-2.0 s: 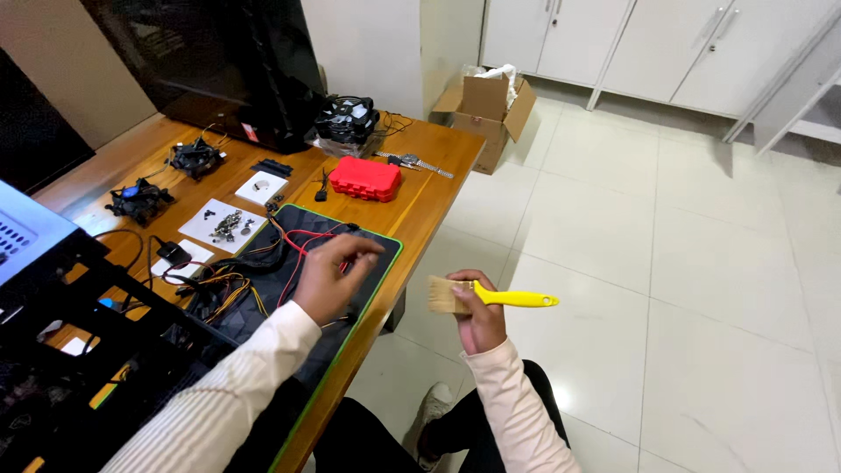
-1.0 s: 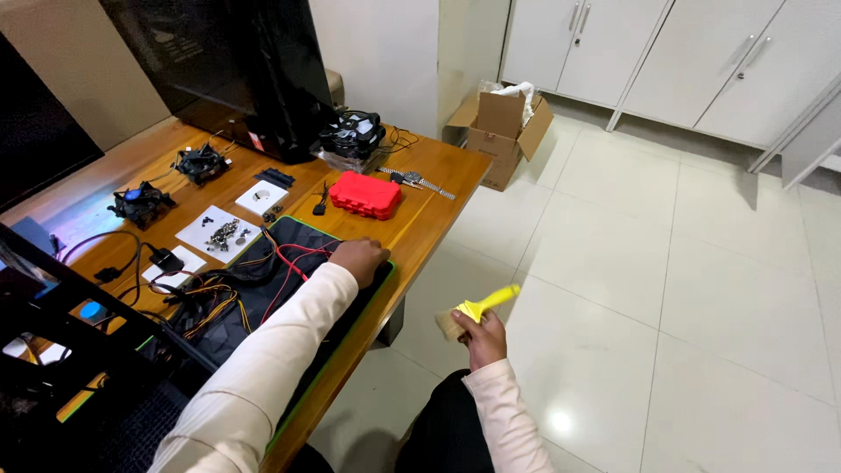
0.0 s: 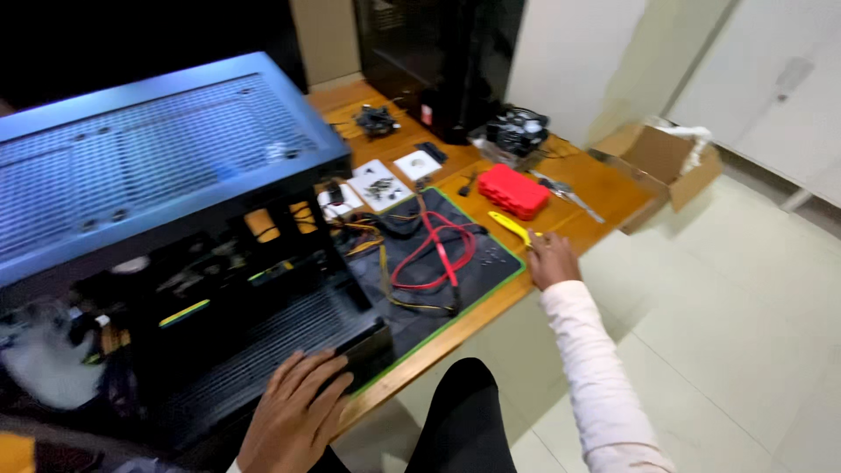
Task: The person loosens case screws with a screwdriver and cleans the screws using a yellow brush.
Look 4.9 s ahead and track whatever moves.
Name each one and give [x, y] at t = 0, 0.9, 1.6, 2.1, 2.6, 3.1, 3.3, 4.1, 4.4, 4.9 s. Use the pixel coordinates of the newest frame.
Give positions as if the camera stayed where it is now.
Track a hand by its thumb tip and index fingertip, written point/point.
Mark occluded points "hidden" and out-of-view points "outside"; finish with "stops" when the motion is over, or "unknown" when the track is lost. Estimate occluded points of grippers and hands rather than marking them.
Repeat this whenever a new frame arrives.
black open computer case: [177, 256] [177, 256] [171, 262] [152, 263] [133, 268] [109, 272] stops
left hand: [350, 401]/[357, 374] outside [120, 452]/[35, 424] [120, 447]/[52, 439] [128, 450]/[63, 446] [137, 451]/[78, 447] [139, 451]/[62, 455] [172, 444]/[131, 432] [185, 445]/[135, 431] outside/[4, 461]
right hand: [527, 251]/[526, 231] [385, 298]/[365, 315] [235, 366]/[233, 355] [231, 355]/[231, 354] [231, 356]/[229, 354] [231, 356]/[230, 352] [232, 358]/[231, 353] [538, 243]/[539, 240] [461, 269]/[463, 267] [448, 273]/[451, 275]

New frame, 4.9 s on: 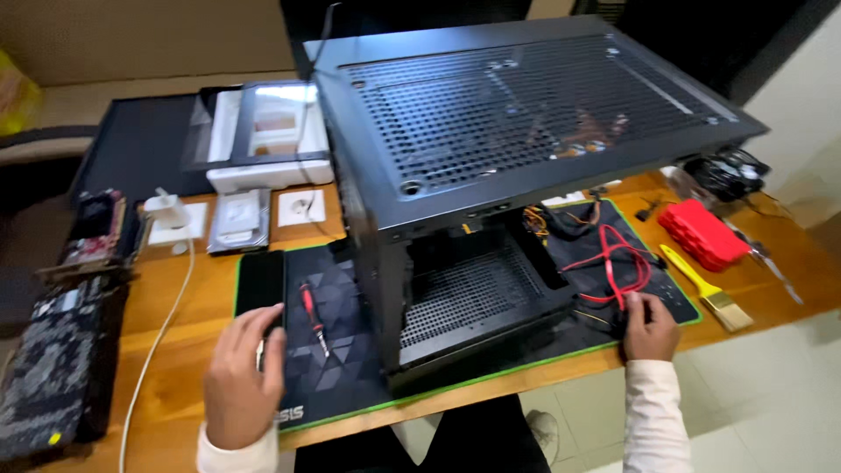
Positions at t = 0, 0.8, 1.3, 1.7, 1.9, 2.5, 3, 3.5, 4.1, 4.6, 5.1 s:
red and black screwdriver: [314, 318] [327, 313] [236, 255] [265, 291] [267, 282] [267, 283] [262, 290] [268, 291] [276, 298] stops
left hand: [281, 338]/[280, 311] [328, 321]/[330, 312] [229, 259]/[257, 240] [243, 298]/[299, 281] [253, 291]/[303, 272] [250, 287]/[302, 274] [269, 301]/[265, 294] [274, 308]/[281, 274] [261, 307]/[262, 304] [284, 315]/[280, 302] [279, 305]/[280, 294]
right hand: [629, 294]/[627, 297] [677, 301]/[665, 298] [459, 322]/[466, 286] [381, 305]/[416, 262] [380, 299]/[416, 263] [378, 296]/[413, 263] [377, 299]/[413, 264] [375, 302]/[413, 268] [375, 302]/[412, 257] stops

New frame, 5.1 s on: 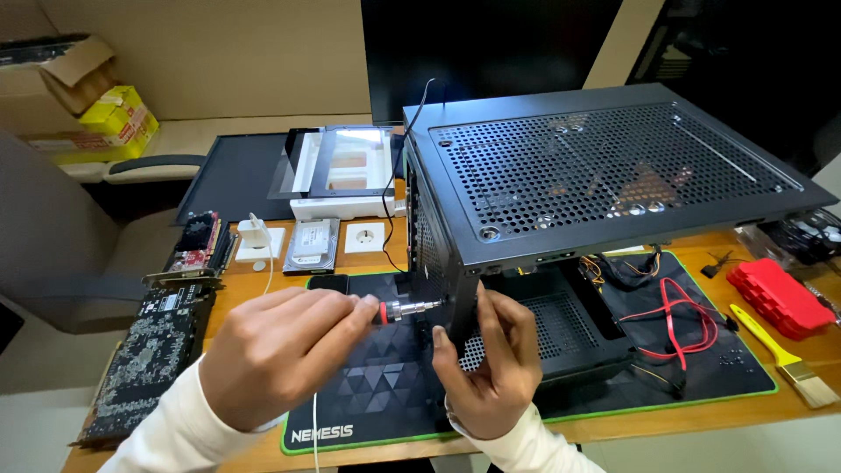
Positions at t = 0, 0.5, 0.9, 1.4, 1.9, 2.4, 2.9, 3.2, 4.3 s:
red and black screwdriver: [365, 315] [372, 318] [372, 317] [360, 320] [331, 330] [333, 340] [389, 328] hidden hidden
left hand: [367, 320]/[369, 310] [388, 327]/[378, 300] [383, 327]/[378, 309] [385, 323]/[427, 311] [416, 331]/[435, 315] [428, 311]/[431, 304] [433, 309]/[429, 309] [435, 306]/[411, 320] [415, 309]/[397, 319]

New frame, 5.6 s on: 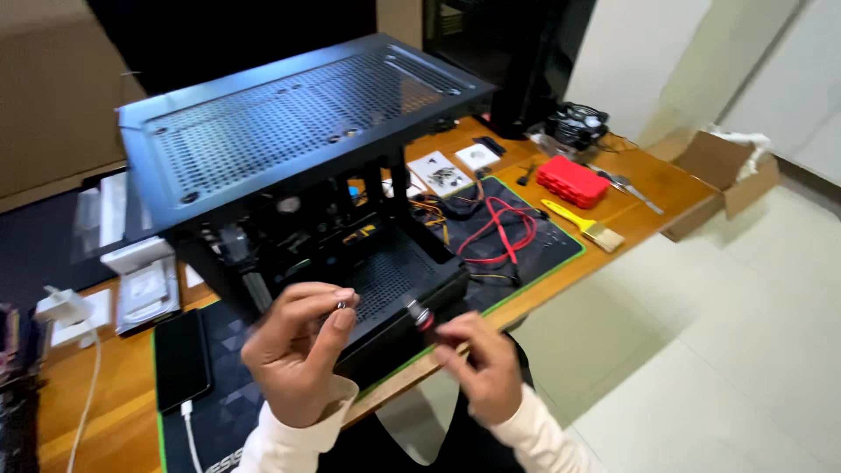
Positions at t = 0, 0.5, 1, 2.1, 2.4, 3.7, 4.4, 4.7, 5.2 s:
yellow-handled paint brush: [583, 225] [583, 225] [583, 225] [687, 272] [736, 339] [815, 409] [831, 429] [829, 432] [831, 439]
red and black screwdriver: [431, 328] [567, 287] [532, 272] stops
small dark case screw: [342, 305] [433, 298] [470, 284] [580, 298] [628, 319] [696, 356] [690, 353] [691, 355] [689, 347]
left hand: [342, 311]/[346, 304] [427, 305]/[429, 303] [459, 296]/[468, 288] [576, 300]/[576, 293] [623, 318]/[615, 308] [692, 358]/[687, 351] stops
right hand: [437, 352]/[437, 339] [565, 291]/[572, 282] [539, 263]/[541, 251] [655, 277]/[654, 268] [673, 320]/[691, 310] [724, 361]/[738, 360] [730, 364]/[743, 367] [740, 363]/[754, 366] [738, 370]/[751, 372]

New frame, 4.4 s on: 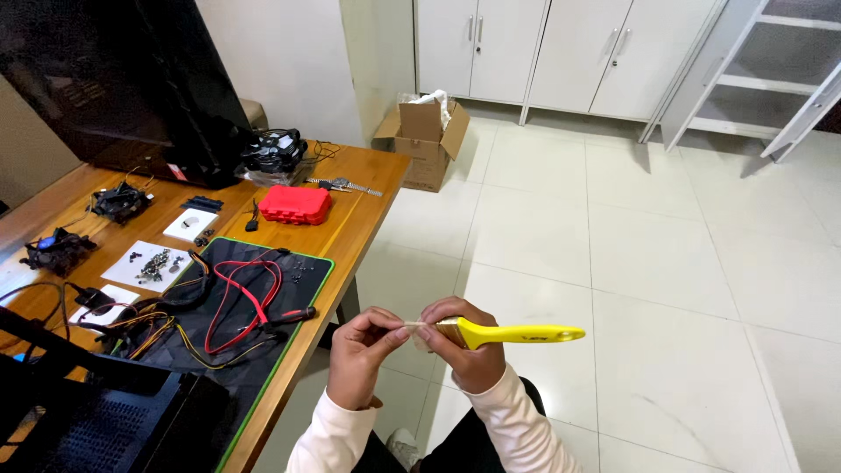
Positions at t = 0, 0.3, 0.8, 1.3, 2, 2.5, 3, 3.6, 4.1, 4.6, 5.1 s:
yellow-handled paint brush: [491, 334] [493, 335] [494, 342] [492, 339] [494, 337] [491, 338] [487, 337] [481, 343] [474, 338] [456, 302] [431, 296]
small dark case screw: [409, 327] [411, 328] [409, 321] [411, 321] [413, 322] [412, 323] [408, 323] [404, 325] [407, 327] [302, 253] hidden
left hand: [408, 333]/[400, 332] [411, 333]/[403, 333] [412, 327]/[405, 326] [412, 325]/[404, 324] [413, 329]/[411, 320] [408, 327]/[403, 324] [404, 329]/[400, 324] [406, 332]/[398, 330] [405, 331]/[397, 329] [303, 257]/[302, 247] [303, 262]/[307, 259]
right hand: [420, 330]/[427, 326] [427, 323]/[434, 320] [425, 331]/[432, 327] [427, 328]/[434, 324] [429, 327]/[435, 323] [424, 326]/[431, 322] [421, 329]/[428, 323] [419, 327]/[424, 324] [410, 319]/[415, 317] [412, 309]/[418, 302] [408, 305]/[411, 293]

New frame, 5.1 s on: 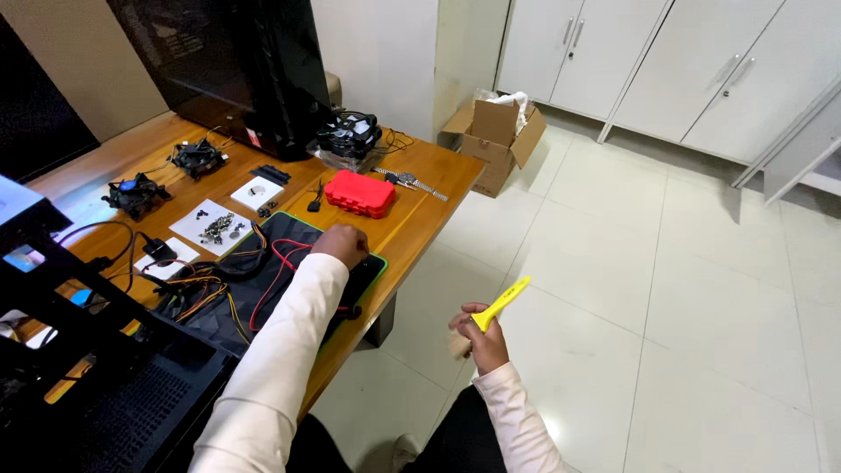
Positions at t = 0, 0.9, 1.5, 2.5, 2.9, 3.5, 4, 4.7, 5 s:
yellow-handled paint brush: [486, 317] [408, 244] [388, 238] [380, 244] stops
red and black screwdriver: [342, 313] [342, 313] [342, 313] [358, 294] [239, 410] outside outside outside outside
left hand: [362, 251]/[367, 248] [350, 227]/[349, 226] [254, 377]/[254, 365] outside outside outside outside outside outside
right hand: [461, 320]/[465, 308] [404, 260]/[417, 238] [389, 252]/[390, 232] [351, 301]/[355, 290] outside outside outside outside outside

